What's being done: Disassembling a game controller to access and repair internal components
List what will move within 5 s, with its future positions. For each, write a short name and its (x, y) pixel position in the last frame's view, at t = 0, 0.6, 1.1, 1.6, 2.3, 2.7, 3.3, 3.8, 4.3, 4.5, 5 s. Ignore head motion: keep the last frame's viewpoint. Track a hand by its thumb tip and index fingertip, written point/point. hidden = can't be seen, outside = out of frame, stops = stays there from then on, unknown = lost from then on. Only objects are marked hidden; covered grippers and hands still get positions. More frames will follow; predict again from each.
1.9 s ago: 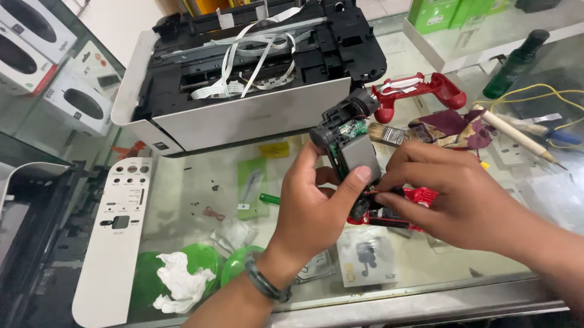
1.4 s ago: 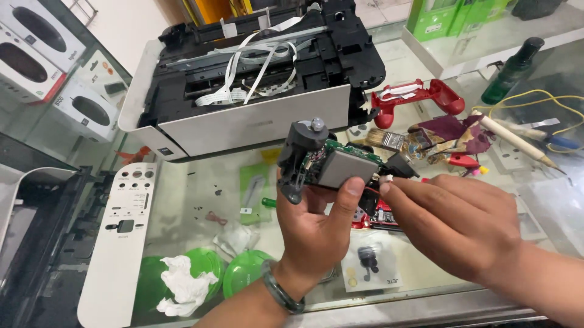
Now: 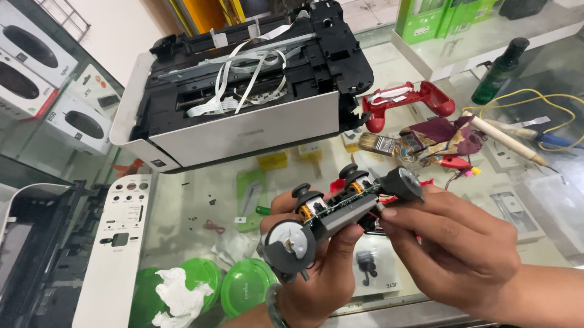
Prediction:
game controller internal assembly with circuit board and battery: (345, 211) (347, 224) (347, 222) (348, 222) (349, 217) (336, 201) (351, 210) (364, 244) (387, 289) (392, 294) (392, 293)
left hand: (350, 230)/(313, 215) (354, 231)/(327, 225) (354, 229)/(314, 217) (356, 232)/(313, 222) (354, 229)/(316, 217) (348, 223)/(298, 196) (361, 235)/(310, 203) (375, 258)/(331, 239) (365, 314)/(346, 294) (349, 310)/(349, 299) outside/(347, 297)
right hand: (388, 221)/(394, 213) (390, 224)/(391, 215) (383, 222)/(389, 213) (386, 220)/(392, 210) (389, 217)/(392, 207) (386, 208)/(380, 198) (398, 207)/(396, 203) (417, 222)/(412, 236) (454, 257)/(417, 264) (444, 263)/(450, 275) (451, 279)/(441, 290)

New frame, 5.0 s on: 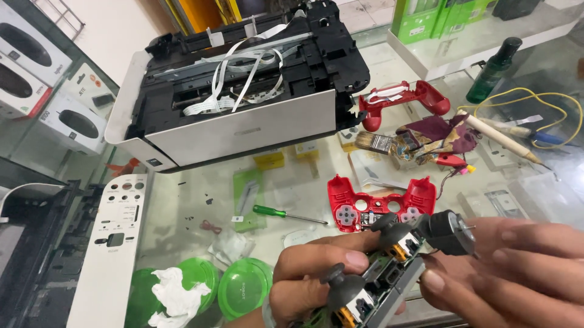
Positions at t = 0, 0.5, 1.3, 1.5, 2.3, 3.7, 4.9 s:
game controller internal assembly with circuit board and battery: (392, 282) (389, 278) (389, 271) (389, 271) (387, 268) (380, 258) (358, 251)
left hand: (368, 324)/(348, 287) outside/(344, 277) (372, 326)/(348, 269) (366, 327)/(347, 269) (376, 315)/(349, 261) (368, 307)/(346, 251) (370, 262)/(343, 247)
right hand: (449, 272)/(438, 283) (440, 272)/(439, 268) (429, 252)/(438, 261) (438, 267)/(441, 267) (427, 264)/(433, 260) (409, 249)/(417, 241) (432, 273)/(402, 250)

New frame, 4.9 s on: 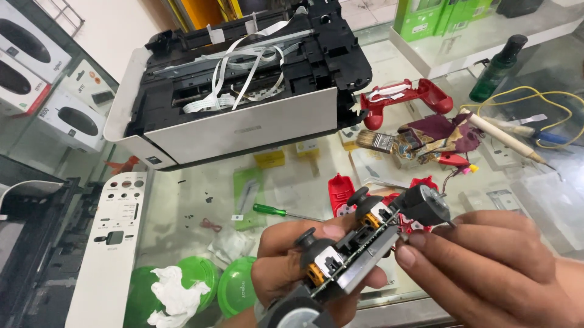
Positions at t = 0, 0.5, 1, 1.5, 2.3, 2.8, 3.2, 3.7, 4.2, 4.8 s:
game controller internal assembly with circuit board and battery: (362, 254) (353, 255) (366, 261) (372, 262) (379, 264) (383, 266) (335, 181) (338, 191) (337, 200) (338, 203)
left hand: (374, 265)/(348, 250) (358, 262)/(325, 255) (361, 283)/(322, 265) (372, 299)/(337, 251) (367, 300)/(337, 268) (371, 302)/(344, 261) (350, 198)/(315, 170) (352, 206)/(318, 176) (353, 209)/(334, 174) (355, 212)/(325, 185)
right hand: (438, 277)/(406, 253) (431, 271)/(408, 257) (433, 273)/(416, 264) (433, 250)/(416, 255) (424, 247)/(422, 249) (423, 246)/(422, 250) (377, 184)/(379, 179) (380, 191)/(385, 183) (378, 195)/(383, 188) (382, 200)/(384, 188)

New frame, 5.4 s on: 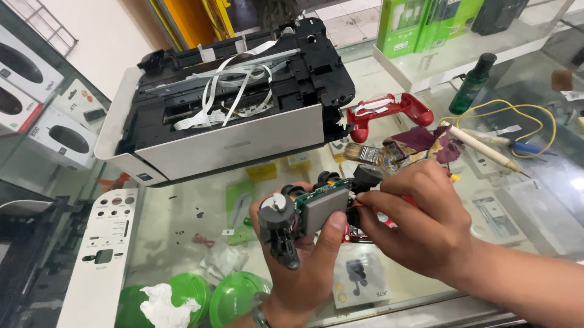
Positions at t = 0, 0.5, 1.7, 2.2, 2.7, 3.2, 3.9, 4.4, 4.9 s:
game controller internal assembly with circuit board and battery: (323, 208) (325, 205) (305, 185) (315, 186) (323, 189) (323, 184) (334, 182) (353, 168) (398, 123)
left hand: (336, 220)/(291, 197) (337, 214)/(301, 197) (315, 191)/(307, 179) (324, 191)/(317, 179) (332, 195)/(329, 185) (327, 193)/(313, 174) (343, 199)/(333, 175) (324, 190)/(335, 170) (184, 138)/(156, 122)
right hand: (361, 198)/(363, 196) (360, 194)/(362, 192) (381, 174)/(374, 171) (356, 190)/(349, 177) (358, 193)/(359, 187) (359, 199)/(339, 171) (352, 192)/(339, 172) (364, 160)/(348, 161) (411, 118)/(382, 124)

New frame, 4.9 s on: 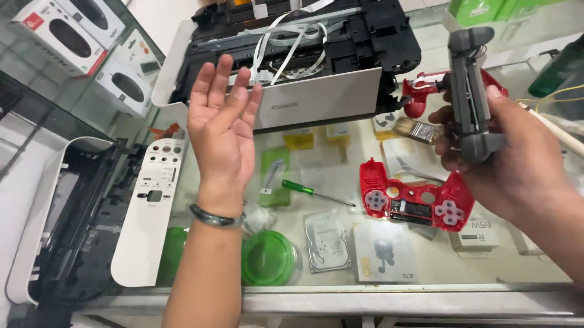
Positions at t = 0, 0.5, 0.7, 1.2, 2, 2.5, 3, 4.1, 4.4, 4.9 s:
game controller internal assembly with circuit board and battery: (472, 96) (406, 127) (400, 138) (391, 156) (338, 125) (280, 102) (284, 109) (381, 163) (387, 158) (395, 152)
left hand: (240, 91)/(214, 72) (382, 156)/(378, 124) (392, 161)/(378, 134) (401, 174)/(376, 137) (337, 132)/(336, 113) (283, 103)/(276, 95) (276, 98)/(282, 101) (391, 171)/(376, 140) (393, 173)/(383, 144) (381, 168)/(375, 134)
right hand: (490, 91)/(451, 96) (421, 137)/(427, 112) (413, 154)/(424, 122) (401, 169)/(416, 151) (493, 75)/(468, 77) unknown

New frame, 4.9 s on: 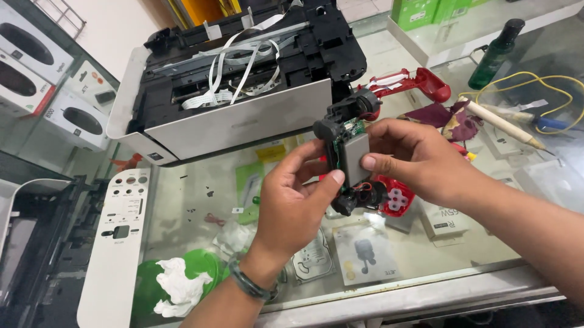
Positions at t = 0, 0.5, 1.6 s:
game controller internal assembly with circuit board and battery: (353, 157) (353, 160) (340, 172)
left hand: (340, 174)/(331, 142) (332, 172)/(331, 145) (315, 158)/(311, 134)
right hand: (365, 163)/(357, 149) (363, 169)/(361, 149) (353, 182)/(362, 154)

